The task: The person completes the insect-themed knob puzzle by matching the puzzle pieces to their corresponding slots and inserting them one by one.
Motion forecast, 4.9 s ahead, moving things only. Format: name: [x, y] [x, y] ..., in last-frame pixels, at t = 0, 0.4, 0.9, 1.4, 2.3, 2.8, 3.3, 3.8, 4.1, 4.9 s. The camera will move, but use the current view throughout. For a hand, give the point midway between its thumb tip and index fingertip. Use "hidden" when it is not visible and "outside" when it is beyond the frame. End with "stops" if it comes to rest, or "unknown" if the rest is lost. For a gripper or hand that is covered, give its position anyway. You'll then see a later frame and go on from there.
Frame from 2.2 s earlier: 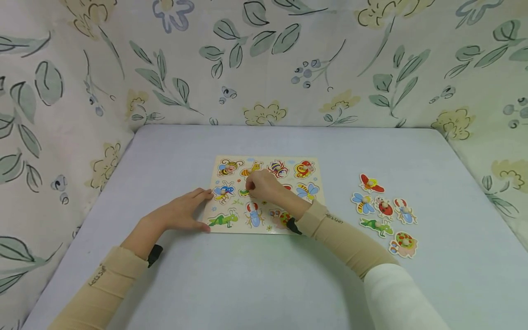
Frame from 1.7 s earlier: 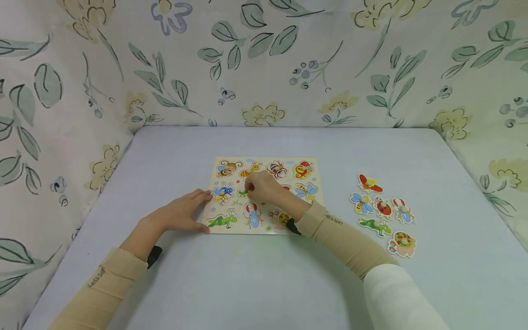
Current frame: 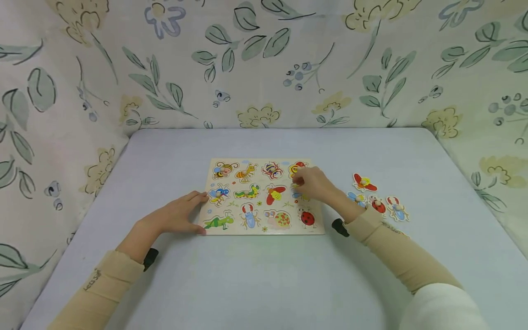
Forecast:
red-winged firefly puzzle piece: [364, 182] [364, 182] [364, 182] [361, 182] [365, 182] [357, 185] [350, 186] [343, 188] [340, 189] [329, 190]
right hand: [294, 187] [320, 181] [353, 181] [361, 183] [366, 180] [361, 182] [354, 184] [347, 185] [343, 187] [333, 188]

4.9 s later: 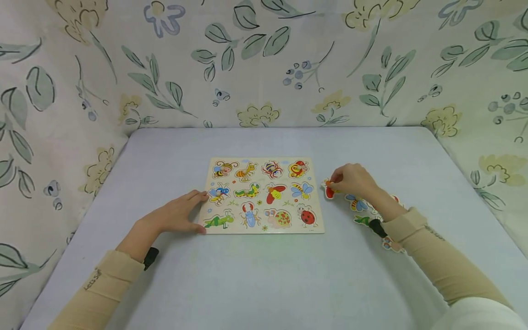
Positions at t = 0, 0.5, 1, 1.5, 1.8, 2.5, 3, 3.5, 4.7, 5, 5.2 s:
red-winged firefly puzzle piece: [329, 189] [323, 190] [317, 190] [309, 191] [301, 191] [286, 191] [279, 192] [275, 193] stops
right hand: [333, 187] [325, 187] [319, 187] [311, 189] [303, 188] [287, 187] [280, 189] [275, 190] stops

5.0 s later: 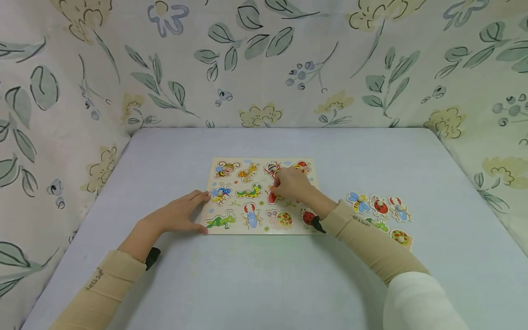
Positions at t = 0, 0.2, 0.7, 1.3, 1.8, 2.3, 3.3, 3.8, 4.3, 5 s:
blue-winged dragonfly puzzle piece: [359, 203] [359, 203] [359, 203] [359, 203] [359, 203] [359, 203] [360, 203] [360, 203] [350, 203] [337, 202]
right hand: [274, 193] [274, 194] [286, 187] [319, 188] [340, 190] [356, 193] [357, 201] [357, 201] [350, 201] [335, 199]

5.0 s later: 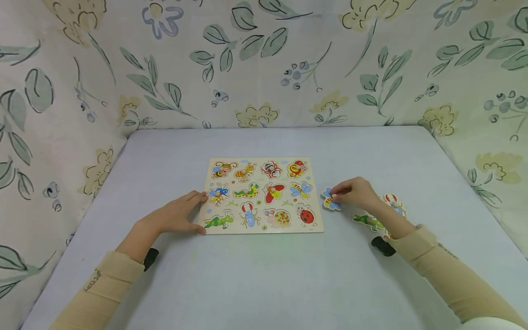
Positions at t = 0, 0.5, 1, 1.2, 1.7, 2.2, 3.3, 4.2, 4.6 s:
blue-winged dragonfly puzzle piece: [332, 199] [316, 197] [307, 195] [304, 194] [302, 192] stops
right hand: [332, 197] [318, 196] [309, 194] [307, 193] [306, 190] [302, 189] stops

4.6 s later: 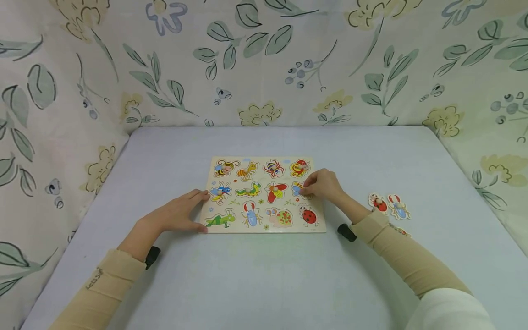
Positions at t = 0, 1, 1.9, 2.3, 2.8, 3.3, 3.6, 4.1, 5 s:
green grasshopper puzzle piece: hidden [372, 223] [372, 223] [372, 223] [372, 223] [371, 223] [371, 223] [371, 223] [359, 220]
right hand: [303, 191] [333, 182] [372, 201] [370, 214] [370, 221] [369, 224] [370, 225] [370, 225] [360, 220]

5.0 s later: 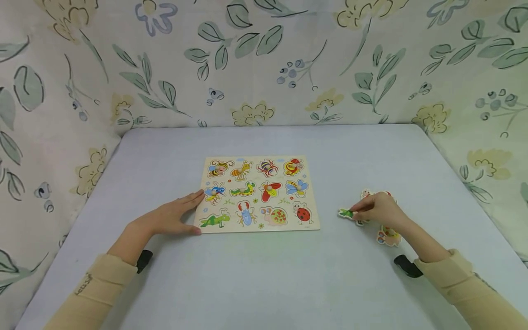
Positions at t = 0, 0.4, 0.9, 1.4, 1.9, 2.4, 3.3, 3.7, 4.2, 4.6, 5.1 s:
green grasshopper puzzle piece: [352, 216] [342, 216] [332, 217] [321, 218] [312, 218] [302, 219] [286, 220] [279, 221] [263, 221] [250, 221] [240, 221]
right hand: [353, 216] [343, 216] [332, 217] [322, 218] [312, 218] [302, 219] [288, 220] [280, 222] [262, 222] [249, 222] [238, 221]

